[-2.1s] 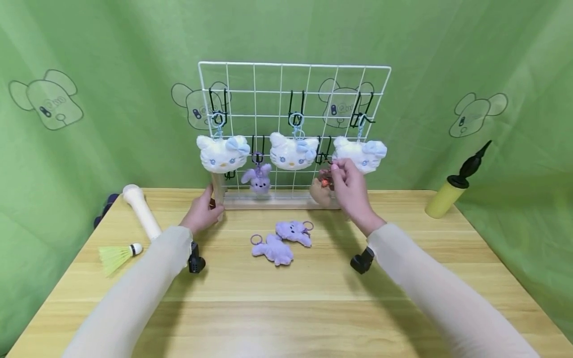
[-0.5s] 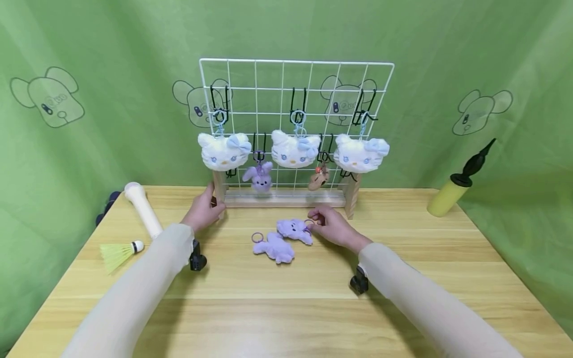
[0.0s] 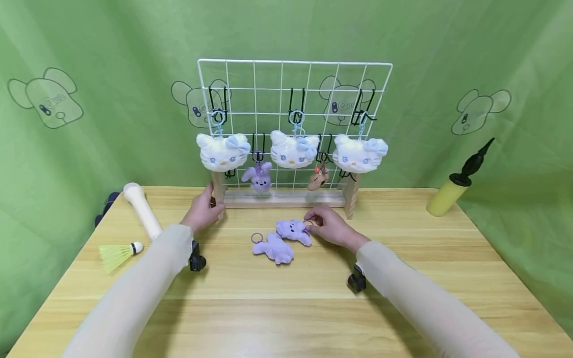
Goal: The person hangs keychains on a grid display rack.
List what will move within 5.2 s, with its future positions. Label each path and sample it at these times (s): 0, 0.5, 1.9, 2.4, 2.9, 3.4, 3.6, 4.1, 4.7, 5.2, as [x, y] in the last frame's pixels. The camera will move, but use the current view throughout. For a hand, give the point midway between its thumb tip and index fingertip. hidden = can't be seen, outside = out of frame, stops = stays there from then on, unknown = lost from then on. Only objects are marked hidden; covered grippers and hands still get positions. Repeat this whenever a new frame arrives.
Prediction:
purple plush bunny keychain: [294, 231] [293, 231] [301, 232] [278, 231] [246, 208] [232, 201] [231, 201] [233, 199] [229, 196] [229, 195]
right hand: [321, 223] [322, 225] [326, 205] [296, 196] [264, 178] [250, 174] [249, 174] [249, 175] [253, 179] [278, 205]

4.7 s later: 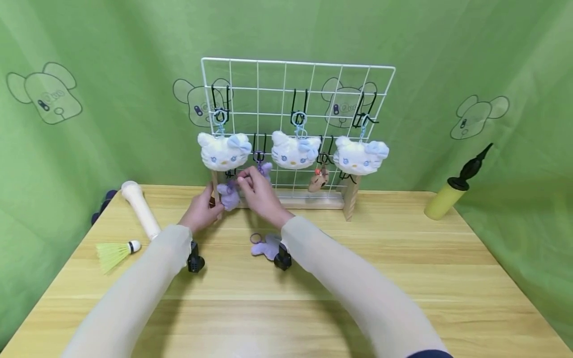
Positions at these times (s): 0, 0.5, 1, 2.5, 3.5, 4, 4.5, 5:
purple plush bunny keychain: [269, 248] [269, 248] [269, 248] hidden hidden [286, 250] [288, 251] [319, 238]
right hand: [254, 179] [279, 206] [310, 221] [267, 243] [273, 244] [284, 226] [296, 219] [327, 204]

